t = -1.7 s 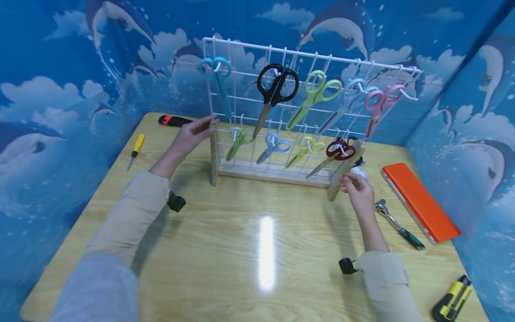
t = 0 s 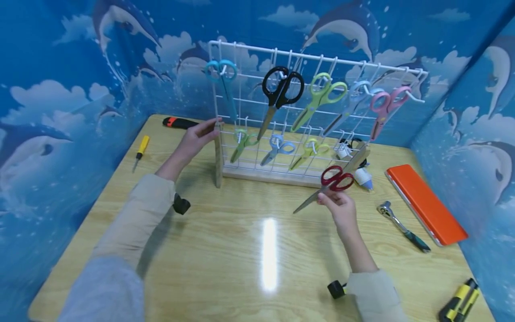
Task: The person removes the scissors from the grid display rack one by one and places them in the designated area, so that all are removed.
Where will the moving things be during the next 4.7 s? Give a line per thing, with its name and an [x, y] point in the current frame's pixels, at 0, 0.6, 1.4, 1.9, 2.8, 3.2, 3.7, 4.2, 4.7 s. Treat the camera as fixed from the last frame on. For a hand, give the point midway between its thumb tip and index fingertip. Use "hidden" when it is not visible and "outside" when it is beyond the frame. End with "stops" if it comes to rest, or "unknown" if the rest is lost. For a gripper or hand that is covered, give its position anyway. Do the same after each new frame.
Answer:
red-handled scissors: [326, 188] [246, 214] [208, 230] stops
yellow scissors: [308, 153] [308, 153] [308, 153] [308, 153] [308, 153] [308, 153] [311, 159] [299, 183] [249, 224]
right hand: [321, 195] [245, 221] [206, 234] [206, 237] [305, 166] [304, 159] [308, 165] [298, 189] [249, 228]

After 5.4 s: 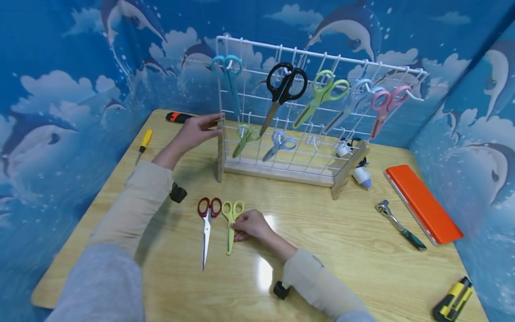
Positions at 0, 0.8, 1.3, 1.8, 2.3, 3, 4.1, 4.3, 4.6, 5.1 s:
small blue scissors: [277, 147] [277, 147] [277, 147] [278, 147] [278, 155] [259, 206] [253, 226] stops
right hand: [230, 228] [247, 200] [277, 155] [275, 151] [275, 158] [260, 210] [255, 229] [255, 227] [260, 194] [279, 118]

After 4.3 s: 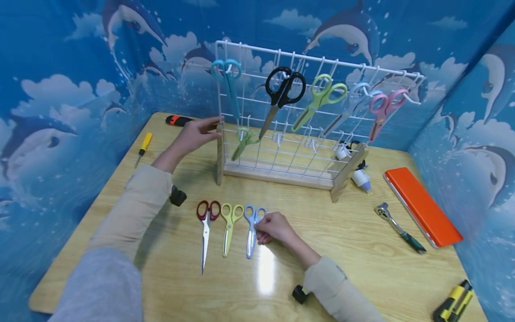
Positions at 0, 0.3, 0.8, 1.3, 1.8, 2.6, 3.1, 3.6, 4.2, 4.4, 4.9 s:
large black scissors: [278, 102] [278, 102] [278, 102] [277, 103] [276, 106] [287, 183] [281, 220] [279, 231] stops
right hand: [255, 229] [260, 197] [278, 121] [275, 110] [275, 113] [290, 190] [281, 224] [279, 235] [280, 237] [279, 238] [291, 219]

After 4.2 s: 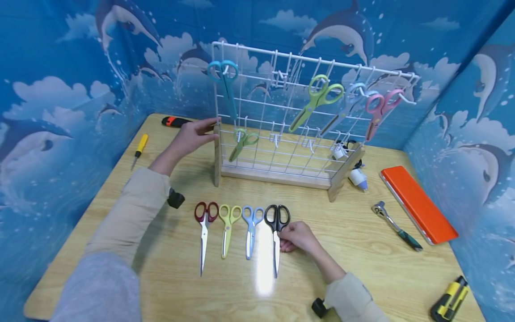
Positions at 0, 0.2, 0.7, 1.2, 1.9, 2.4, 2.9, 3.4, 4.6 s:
pink scissors: [379, 114] [379, 114] [379, 114] [379, 114] [379, 114] [387, 117] [391, 153] [326, 210] [302, 235]
right hand: [278, 237] [278, 238] [289, 220] [377, 138] [376, 118] [383, 125] [389, 160] [329, 215] [302, 241]

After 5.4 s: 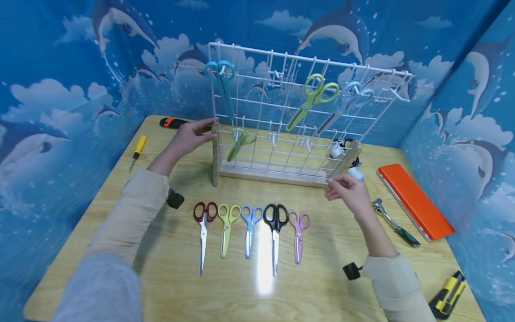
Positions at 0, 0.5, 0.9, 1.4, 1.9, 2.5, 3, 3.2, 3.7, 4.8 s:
light blue scissors: [342, 107] [342, 107] [342, 109] [343, 110] [356, 130] [333, 195] [322, 230] [322, 234] stops
right hand: [329, 183] [342, 121] [339, 121] [338, 120] [351, 140] [338, 204] [324, 238] [324, 242] [325, 244] [329, 164]

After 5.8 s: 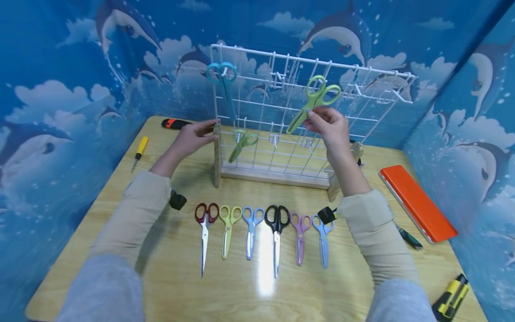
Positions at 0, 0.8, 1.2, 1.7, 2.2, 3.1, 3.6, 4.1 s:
light green scissors: [311, 105] [332, 114] [344, 164] [354, 215] [354, 235] [346, 238] [344, 248] [344, 248]
right hand: [308, 111] [328, 124] [343, 173] [357, 220] [354, 237] [349, 242] [331, 210] [267, 142]

